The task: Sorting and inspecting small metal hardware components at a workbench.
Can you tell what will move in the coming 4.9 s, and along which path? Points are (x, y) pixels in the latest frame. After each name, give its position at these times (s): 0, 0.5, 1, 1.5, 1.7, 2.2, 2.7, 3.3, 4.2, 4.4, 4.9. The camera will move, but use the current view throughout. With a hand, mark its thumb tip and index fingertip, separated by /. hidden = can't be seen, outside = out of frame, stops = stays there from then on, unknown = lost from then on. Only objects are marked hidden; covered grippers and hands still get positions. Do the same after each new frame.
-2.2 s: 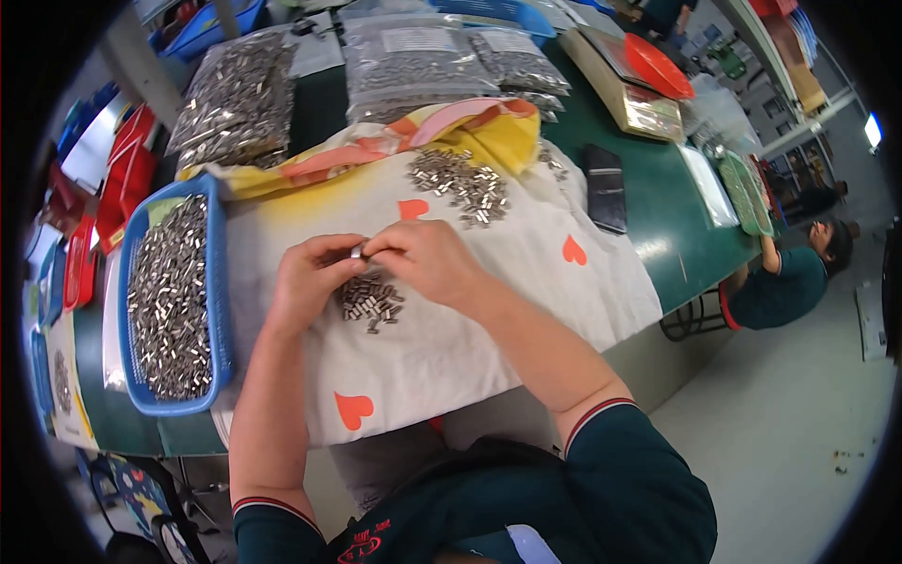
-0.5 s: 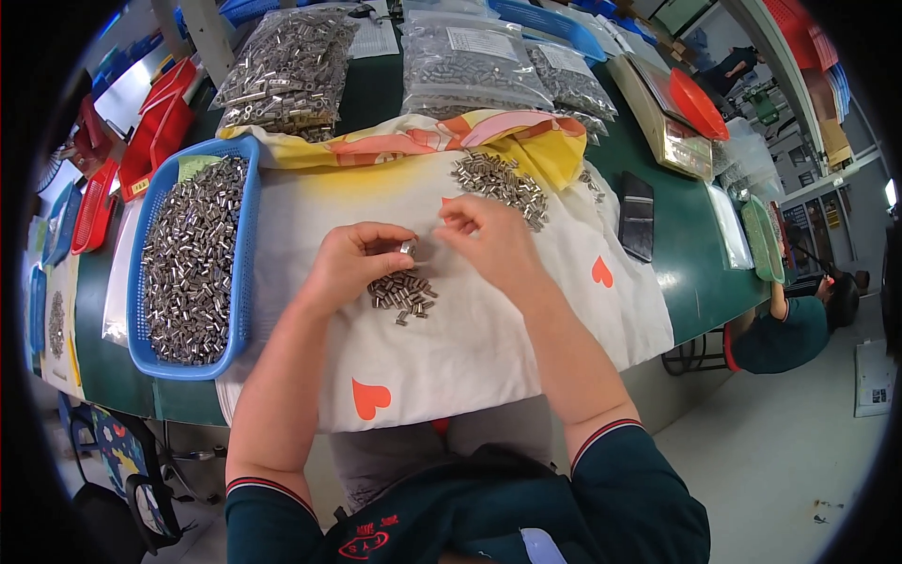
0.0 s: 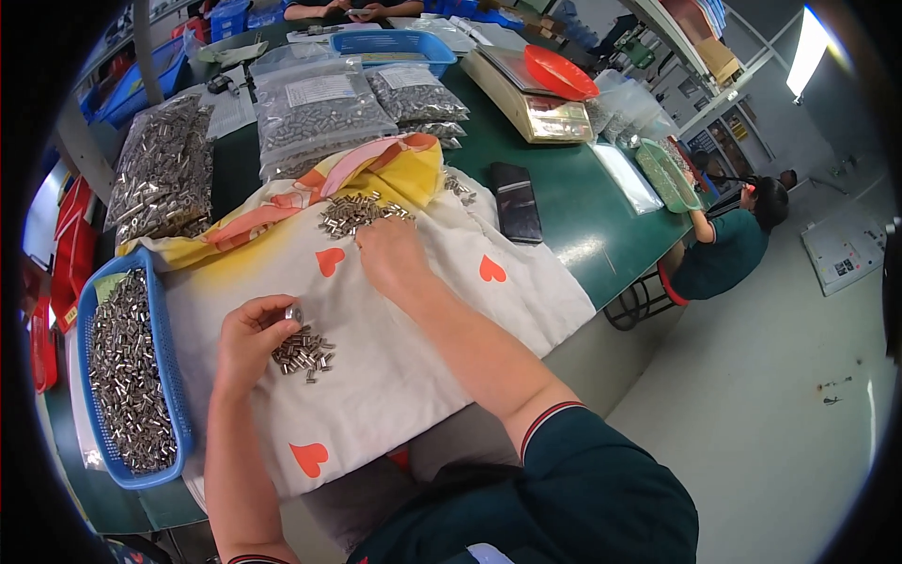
small metal sleeve: hidden hidden hidden (377, 250) (362, 244) (331, 275) (296, 305) hidden hidden hidden hidden
right hand: (368, 247)/(365, 248) (306, 311)/(302, 305) (304, 313)/(301, 302) (384, 258)/(387, 249) (368, 247)/(371, 239) (340, 273)/(336, 267) (308, 305)/(303, 298) (348, 246)/(347, 242) (313, 306)/(311, 297) (314, 310)/(313, 303) (363, 245)/(366, 245)

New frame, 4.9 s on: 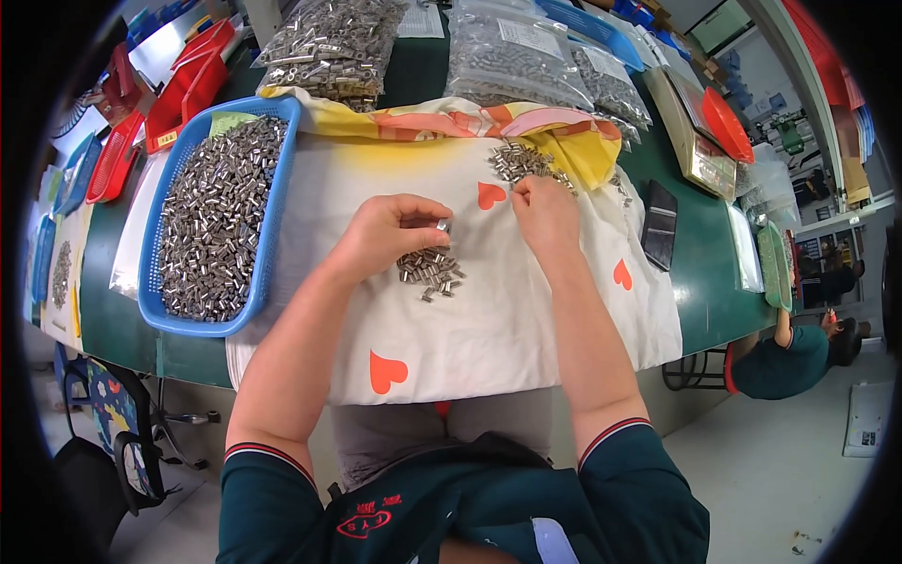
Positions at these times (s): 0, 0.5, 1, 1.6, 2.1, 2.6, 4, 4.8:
round metal ring gauge: (443, 227) (439, 221) (425, 221) (425, 231) (429, 230) (441, 221) (446, 218) (443, 212)
left hand: (442, 238)/(445, 220) (437, 231)/(443, 213) (421, 236)/(429, 207) (416, 246)/(429, 218) (422, 242)/(431, 217) (437, 232)/(443, 209) (444, 234)/(452, 214) (439, 222)/(447, 203)
right hand: (520, 198)/(522, 198) (462, 229)/(459, 224) (448, 229)/(451, 225) (497, 193)/(498, 189) (494, 201)/(490, 197) (459, 226)/(455, 214) (463, 232)/(461, 216) (460, 222)/(458, 213)

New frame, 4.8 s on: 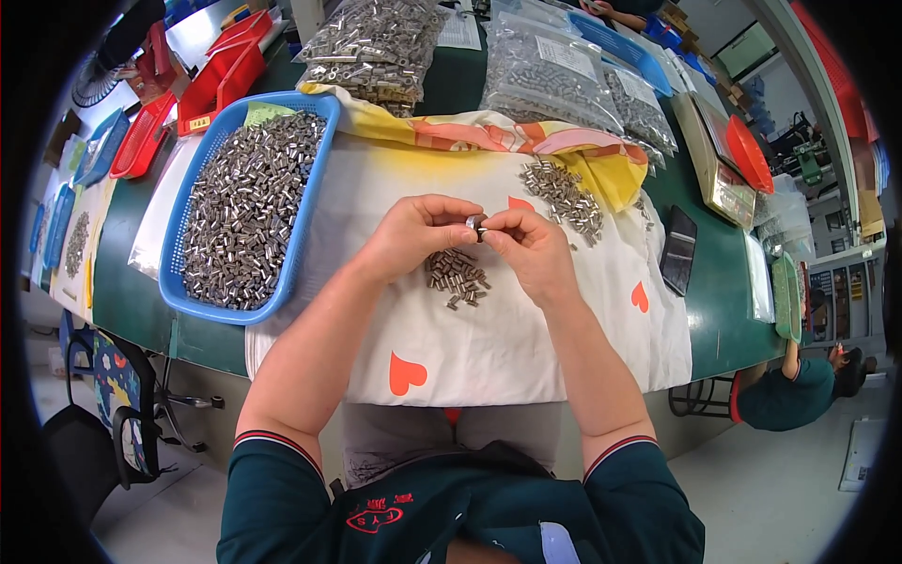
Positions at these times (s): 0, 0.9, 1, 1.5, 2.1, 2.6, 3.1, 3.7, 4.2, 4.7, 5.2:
round metal ring gauge: (474, 223) (474, 242) (475, 243) (472, 229) (469, 238) (472, 241) (472, 230) (471, 234) (468, 229) (472, 237) (476, 235)
small metal sleeve: (574, 247) (574, 247) (572, 245) (479, 232) (476, 242) hidden hidden hidden hidden hidden hidden
small metal sleeve: hidden hidden hidden hidden hidden hidden hidden hidden (555, 219) (557, 216) (482, 242)
left hand: (469, 232)/(478, 214) (467, 249)/(473, 231) (470, 254)/(476, 235) (466, 237)/(473, 215) (467, 247)/(473, 227) (469, 252)/(475, 234) (468, 241)/(474, 220) (469, 245)/(477, 224) (467, 243)/(473, 223) (472, 249)/(478, 230) (474, 246)/(478, 227)
right hand: (489, 234)/(488, 225) (575, 227)/(575, 223) (578, 242)/(579, 239) (490, 236)/(489, 230) (489, 244)/(488, 232) (549, 214)/(552, 215) (496, 244)/(497, 237) (487, 245)/(490, 239) (554, 221)/(557, 218) (552, 215)/(554, 212) (491, 246)/(490, 237)

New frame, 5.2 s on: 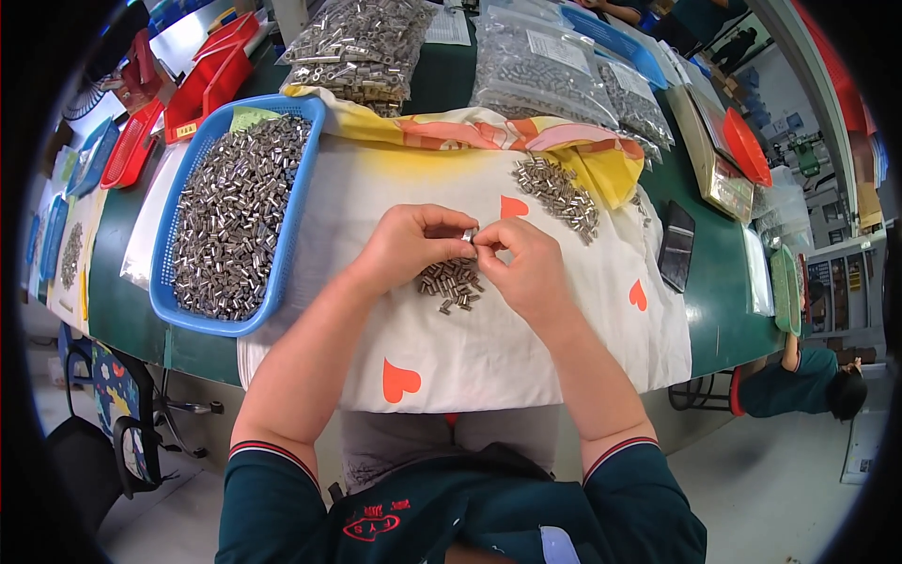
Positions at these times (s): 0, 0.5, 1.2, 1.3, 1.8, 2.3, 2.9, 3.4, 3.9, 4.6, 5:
round metal ring gauge: (469, 235) (464, 237) (465, 232) (468, 233) (466, 241) (466, 227) (462, 206) (466, 219) (463, 225) (463, 228) (463, 232)
left hand: (467, 247)/(471, 227) (458, 251)/(466, 228) (462, 242)/(467, 222) (463, 243)/(470, 223) (464, 251)/(468, 231) (467, 240)/(472, 219) (456, 214)/(462, 194) (461, 230)/(468, 208) (460, 236)/(465, 216) stops
right hand: (484, 246)/(483, 237) (536, 218)/(538, 212) (487, 243)/(486, 234) (486, 243)/(485, 234) (483, 249)/(483, 239) (514, 197)/(515, 197) (535, 198)/(533, 194) (475, 230)/(478, 221) (477, 235)/(479, 228) stops

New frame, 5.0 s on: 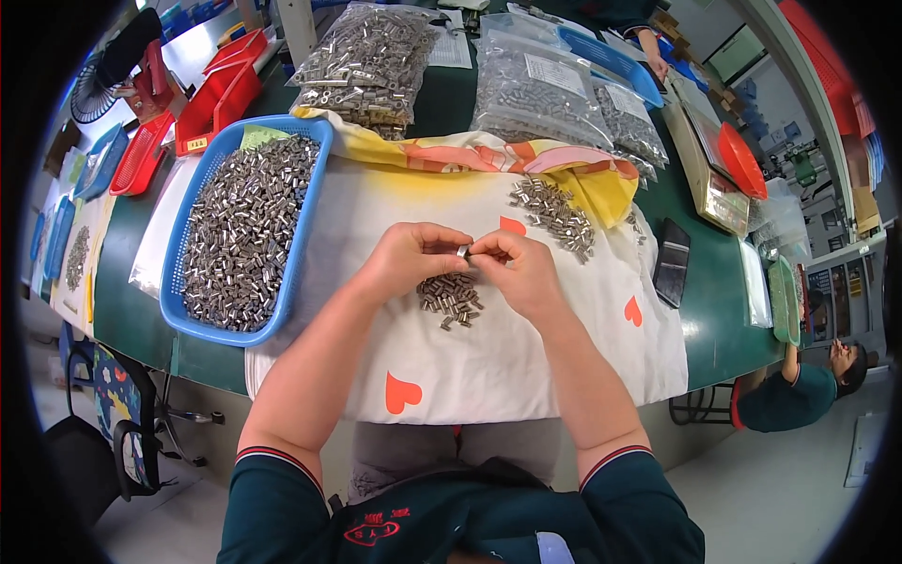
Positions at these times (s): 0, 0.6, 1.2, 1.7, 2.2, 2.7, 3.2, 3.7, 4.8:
right hand: (480, 259)/(478, 252) (513, 212)/(513, 209) (472, 258)/(471, 250) (473, 255)/(473, 251) (488, 249)/(491, 240) (535, 227)/(532, 227) (541, 235)/(538, 232) (524, 188)/(532, 177) (532, 213)/(529, 210)

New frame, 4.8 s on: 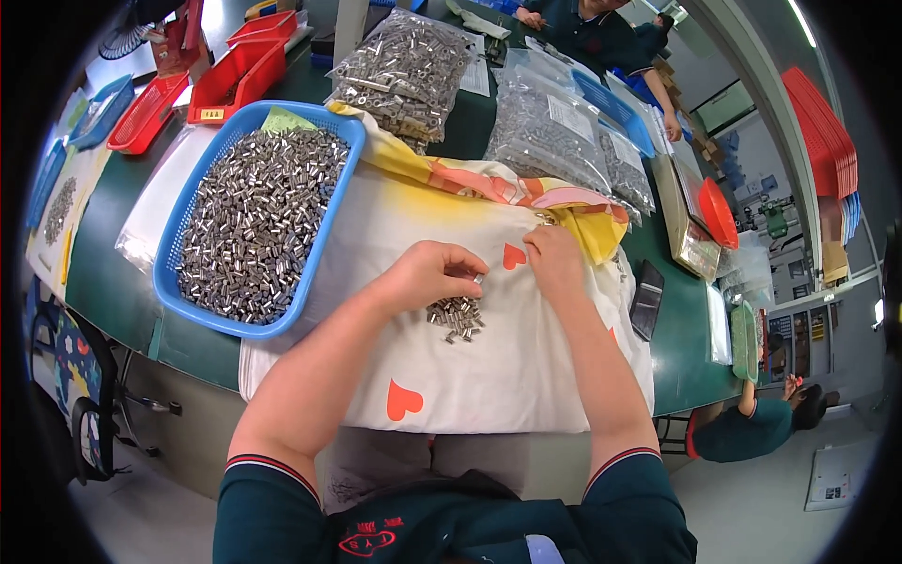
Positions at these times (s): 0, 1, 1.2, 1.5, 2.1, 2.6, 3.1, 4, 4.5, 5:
round metal ring gauge: (478, 279) (412, 235) (432, 244) (452, 252) stops
left hand: (477, 292)/(481, 273) (425, 244)/(424, 225) (427, 235)/(426, 214) (460, 293)/(460, 308) (583, 452)/(586, 447) (658, 362)/(656, 352) (670, 368)/(660, 347) (661, 402)/(657, 368) (664, 370)/(649, 353) (656, 370)/(647, 357)
right hand: (528, 243)/(526, 240) (564, 321)/(564, 314) (601, 372)/(603, 365) (650, 415)/(653, 409) (621, 413)/(615, 398) (646, 410)/(646, 378) (660, 394)/(653, 362) (649, 378)/(648, 360) (659, 397)/(658, 373) (650, 376)/(649, 350)

